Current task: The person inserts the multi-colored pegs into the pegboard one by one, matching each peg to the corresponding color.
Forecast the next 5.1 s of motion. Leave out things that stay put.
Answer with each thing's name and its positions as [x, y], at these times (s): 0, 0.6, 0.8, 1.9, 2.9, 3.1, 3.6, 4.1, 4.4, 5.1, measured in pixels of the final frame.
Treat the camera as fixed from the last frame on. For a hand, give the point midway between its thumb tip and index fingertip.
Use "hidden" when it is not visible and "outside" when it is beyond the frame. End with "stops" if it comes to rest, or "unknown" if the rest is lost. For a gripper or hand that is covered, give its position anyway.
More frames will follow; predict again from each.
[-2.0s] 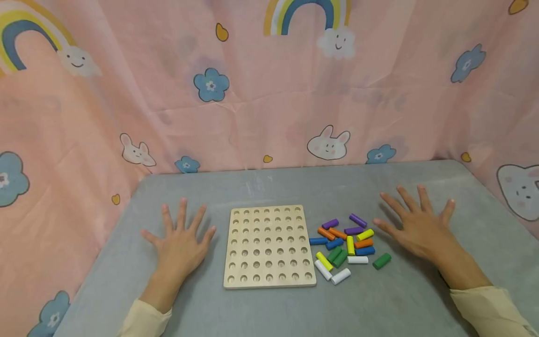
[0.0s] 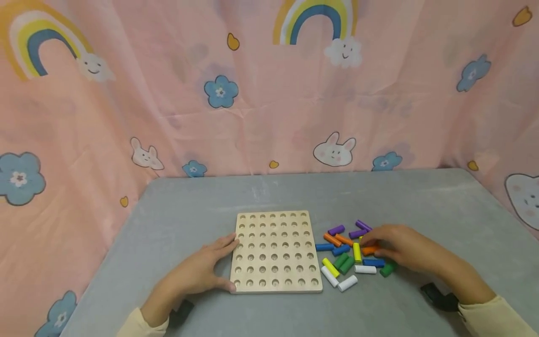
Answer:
orange peg: [370, 250] [361, 234] [343, 227] [270, 213] [241, 212] stops
right hand: [371, 248] [361, 235] [346, 228] [275, 213] [247, 213] [247, 213] [262, 205] [310, 220] [336, 226] [344, 232]

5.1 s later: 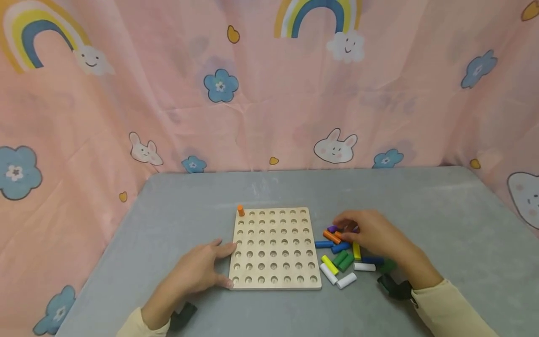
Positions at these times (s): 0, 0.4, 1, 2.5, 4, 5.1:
orange peg: [342, 236] [340, 234] [341, 233] [335, 228] [273, 208] [251, 209]
right hand: [343, 230] [344, 234] [342, 234] [338, 228] [278, 206] [257, 209]

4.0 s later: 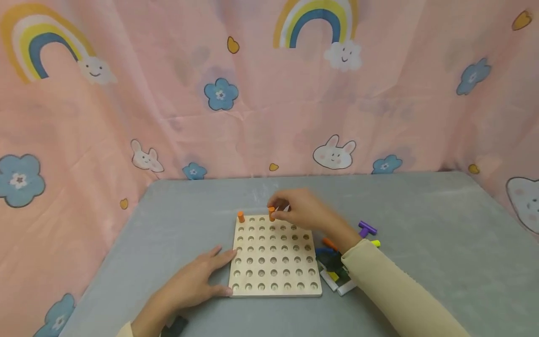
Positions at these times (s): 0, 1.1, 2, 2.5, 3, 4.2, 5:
orange peg: [272, 213] [251, 215] stops
right hand: [277, 212] [256, 214] [268, 215] [305, 224] [336, 237] [336, 244] [334, 238]

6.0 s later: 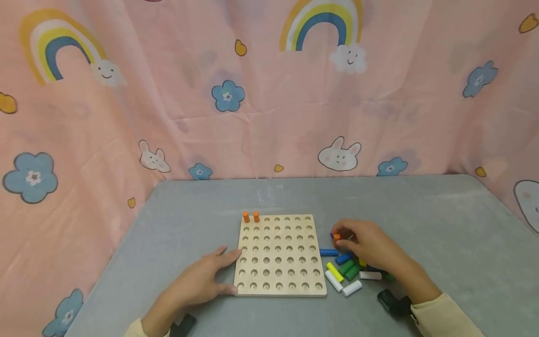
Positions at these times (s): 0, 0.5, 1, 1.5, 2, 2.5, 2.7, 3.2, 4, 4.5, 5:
orange peg: [337, 240] [328, 230] [306, 220] [287, 215] [276, 213] [268, 216] stops
right hand: [340, 240] [331, 228] [310, 218] [292, 214] [281, 211] [273, 214] [272, 214] [272, 216] [292, 218] [337, 226] [366, 226]

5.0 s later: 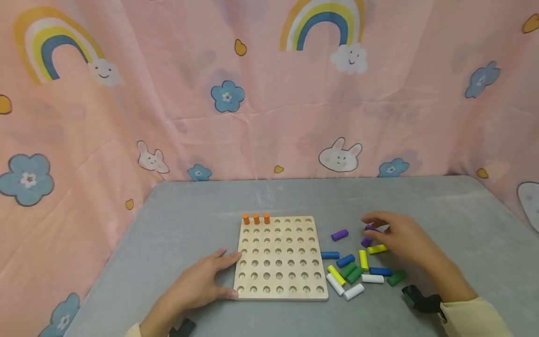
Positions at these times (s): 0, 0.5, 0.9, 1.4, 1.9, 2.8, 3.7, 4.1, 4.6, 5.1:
purple peg: [372, 229] [372, 230] [372, 230] [373, 230] [380, 229] [377, 234] [316, 222] [289, 222] [265, 222] [246, 225]
right hand: [368, 228] [375, 228] [375, 230] [374, 230] [379, 229] [379, 231] [321, 218] [294, 219] [269, 221] [252, 224]

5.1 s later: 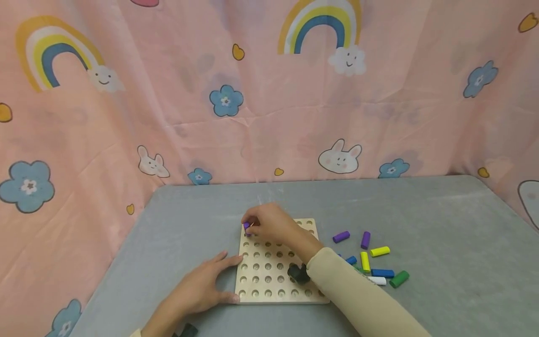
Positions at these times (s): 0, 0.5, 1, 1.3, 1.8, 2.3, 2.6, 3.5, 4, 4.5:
right hand: [252, 227] [251, 229] [254, 227] [273, 230] [327, 234] [360, 236] [367, 237] [366, 244] [363, 235] [362, 236]

